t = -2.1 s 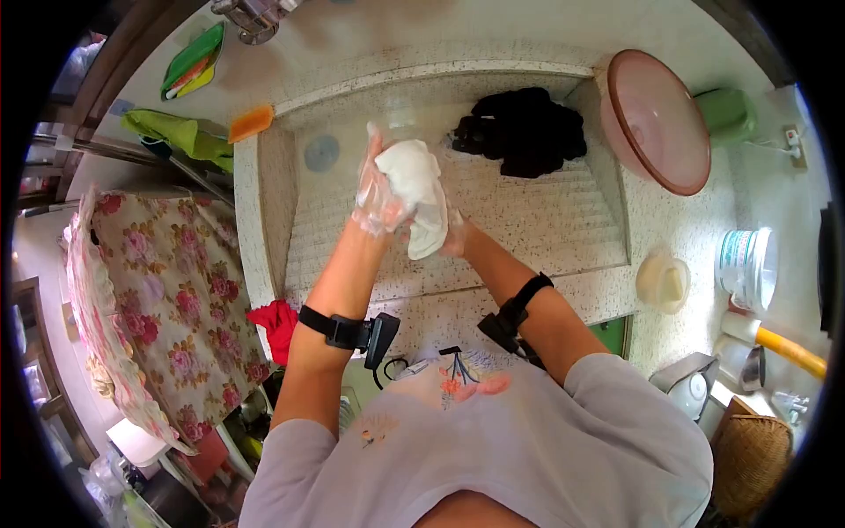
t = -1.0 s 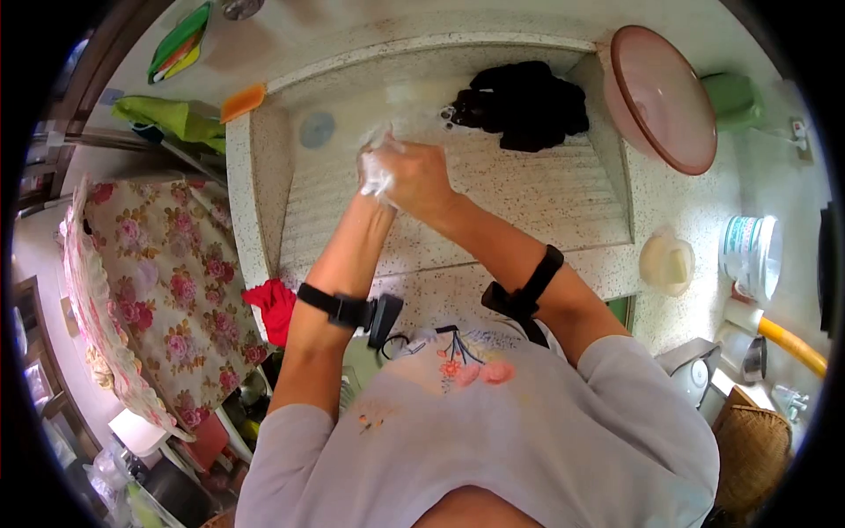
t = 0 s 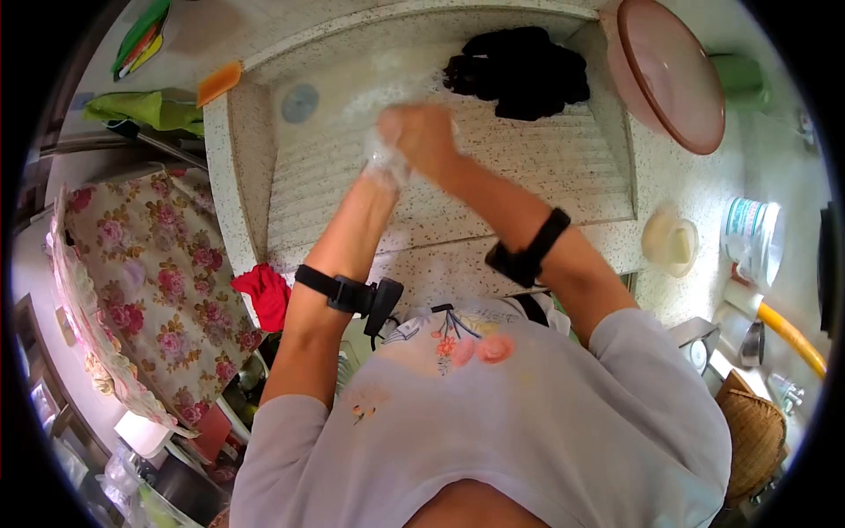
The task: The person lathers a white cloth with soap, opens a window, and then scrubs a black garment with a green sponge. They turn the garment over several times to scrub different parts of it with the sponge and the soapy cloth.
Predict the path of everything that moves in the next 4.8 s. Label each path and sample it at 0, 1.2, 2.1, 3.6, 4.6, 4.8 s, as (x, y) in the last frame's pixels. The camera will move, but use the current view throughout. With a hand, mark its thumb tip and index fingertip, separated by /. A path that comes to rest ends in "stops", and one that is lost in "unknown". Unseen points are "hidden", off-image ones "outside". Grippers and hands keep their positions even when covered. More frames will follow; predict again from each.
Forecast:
white soapy cloth: (384, 158) (409, 138) (413, 128) (412, 134) (381, 158) (377, 150)
left hand: (395, 110)/(407, 114) (384, 121)/(388, 115) (391, 114)/(388, 109) (398, 99)/(414, 100) (397, 97)/(419, 102) (393, 109)/(410, 110)
right hand: (383, 131)/(387, 129) (412, 108)/(421, 114) (424, 117)/(421, 114) (402, 94)/(420, 107) (379, 125)/(379, 116) (388, 116)/(393, 116)

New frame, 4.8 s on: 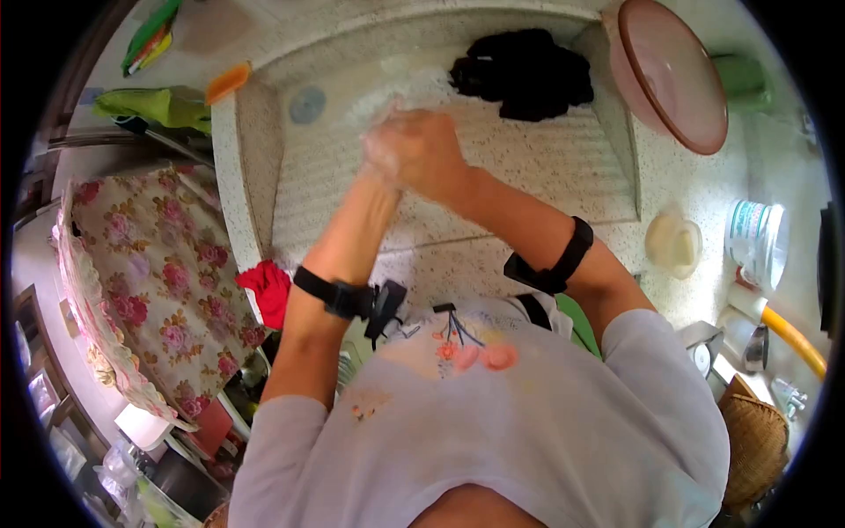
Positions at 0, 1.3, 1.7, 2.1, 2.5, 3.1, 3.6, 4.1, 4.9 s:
white soapy cloth: (380, 148) (368, 150) (364, 150) (372, 149) (393, 121) (385, 126) (380, 130) (389, 129) (392, 137)
left hand: (397, 109)/(414, 109) (390, 101)/(402, 103) (388, 101)/(406, 97) (377, 96)/(399, 96) (360, 73)/(404, 81) (329, 81)/(367, 91) (348, 83)/(382, 92) (394, 107)/(396, 99) (359, 88)/(379, 103)
right hand: (391, 114)/(395, 115) (361, 134)/(366, 132) (360, 160)/(356, 143) (368, 123)/(368, 121) (450, 89)/(400, 106) (391, 159)/(369, 96) (360, 133)/(363, 110) (366, 119)/(378, 105) (400, 102)/(402, 108)

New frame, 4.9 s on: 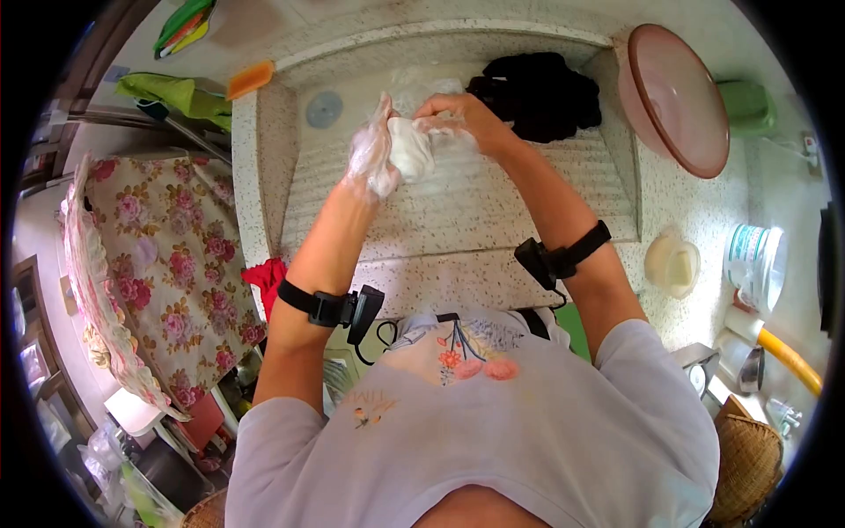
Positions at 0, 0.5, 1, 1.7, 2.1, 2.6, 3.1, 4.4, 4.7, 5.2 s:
white soapy cloth: (411, 147) (401, 143) (421, 150) (408, 158) (415, 159) (433, 152) (397, 157) (396, 157) (422, 148) (423, 131)
left hand: (382, 97)/(400, 113) (371, 93)/(389, 107) (414, 111)/(425, 111) (412, 120)/(423, 124) (417, 115)/(423, 122) (392, 105)/(415, 113) (411, 104)/(425, 109) (411, 111)/(421, 119) (390, 108)/(409, 113) (399, 92)/(406, 104)
right hand: (420, 114)/(421, 120) (407, 119)/(411, 129) (403, 103)/(419, 113) (407, 116)/(412, 121) (406, 117)/(417, 127) (431, 95)/(425, 106) (416, 94)/(423, 100) (392, 127)/(396, 125) (402, 108)/(408, 109) (407, 85)/(418, 105)

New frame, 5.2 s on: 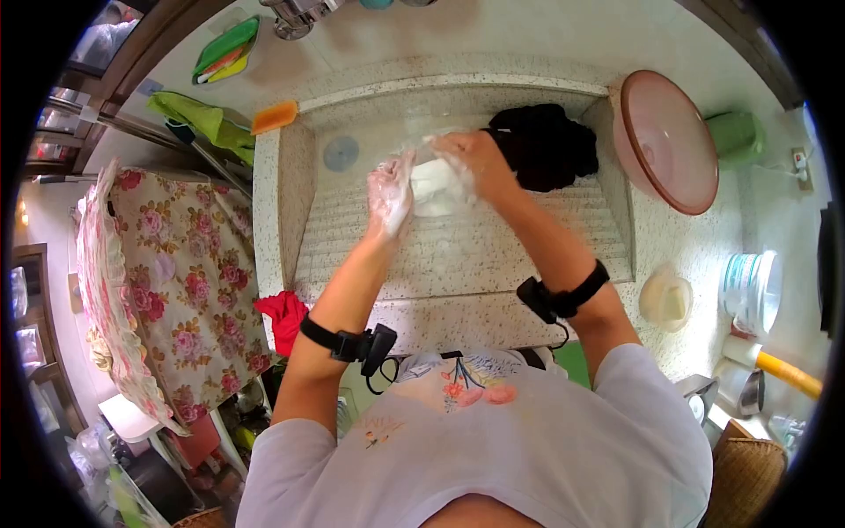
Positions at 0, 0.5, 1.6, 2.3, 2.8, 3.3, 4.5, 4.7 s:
white soapy cloth: (437, 183) (419, 198) (446, 200) (446, 203) (446, 200) (447, 198) (447, 206) (446, 206)
left hand: (417, 148)/(422, 158) (427, 156)/(441, 162) (418, 161)/(431, 174) (404, 142)/(415, 169) (435, 173)/(429, 180) (431, 186)/(421, 185) (428, 186)/(427, 189) (435, 184)/(431, 184)
right hand: (425, 143)/(433, 160) (415, 161)/(431, 170) (435, 160)/(430, 159) (448, 182)/(440, 173) (462, 171)/(451, 163) (443, 191)/(445, 179) (453, 182)/(456, 177) (457, 182)/(457, 179)

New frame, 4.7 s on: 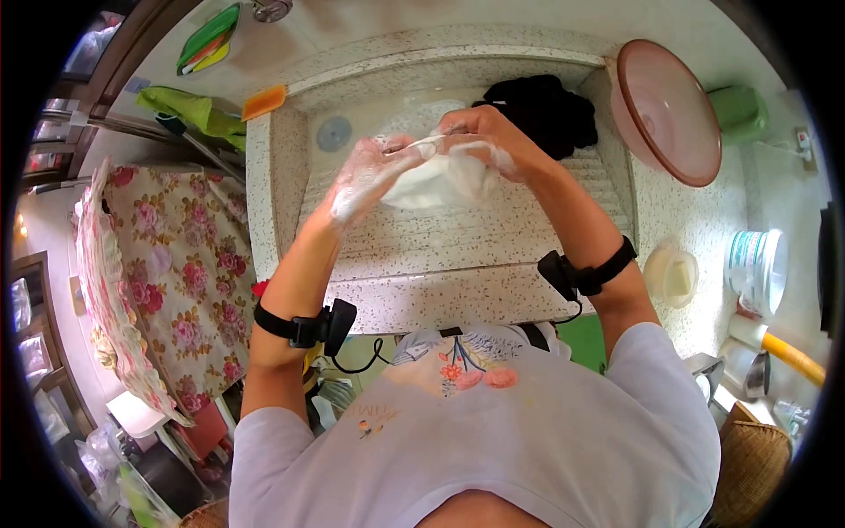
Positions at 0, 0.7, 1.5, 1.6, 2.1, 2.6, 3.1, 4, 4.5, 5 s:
white soapy cloth: (434, 176) (438, 173) (428, 169) (423, 175) (429, 170) (434, 169) (438, 167) (428, 190) (420, 193) (416, 194)
left hand: (421, 153)/(418, 154) (415, 163)/(414, 168) (411, 164)/(410, 161) (411, 160)/(410, 159) (405, 137)/(404, 153) (401, 132)/(398, 153) (417, 151)/(419, 151) (419, 163)/(421, 171) (413, 167)/(415, 172) (409, 168)/(411, 178)
right hand: (445, 150)/(446, 148) (436, 160)/(437, 153) (428, 159)/(431, 144) (427, 158)/(428, 144) (442, 140)/(438, 140) (455, 143)/(444, 138) (444, 145)/(448, 145) (449, 159)/(447, 145) (446, 148)/(443, 137) (443, 167)/(444, 156)

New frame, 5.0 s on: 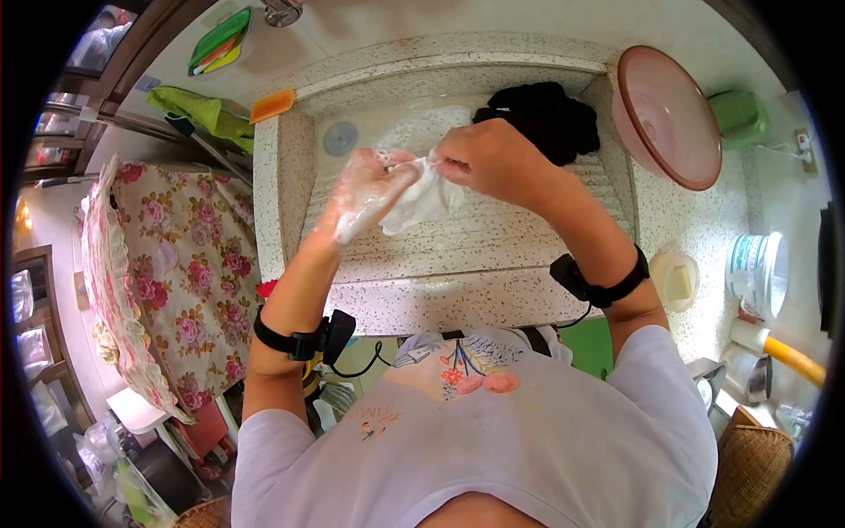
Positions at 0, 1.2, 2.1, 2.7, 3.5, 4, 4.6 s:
left hand: (414, 170)/(416, 180) (408, 172)/(419, 168) (416, 161)/(415, 168) (406, 155)/(412, 153) stops
right hand: (447, 169)/(448, 158) (448, 163)/(446, 162) (445, 167)/(447, 159) (455, 133)/(461, 139) (465, 139)/(461, 134) (453, 137)/(454, 142) (448, 154)/(447, 153)

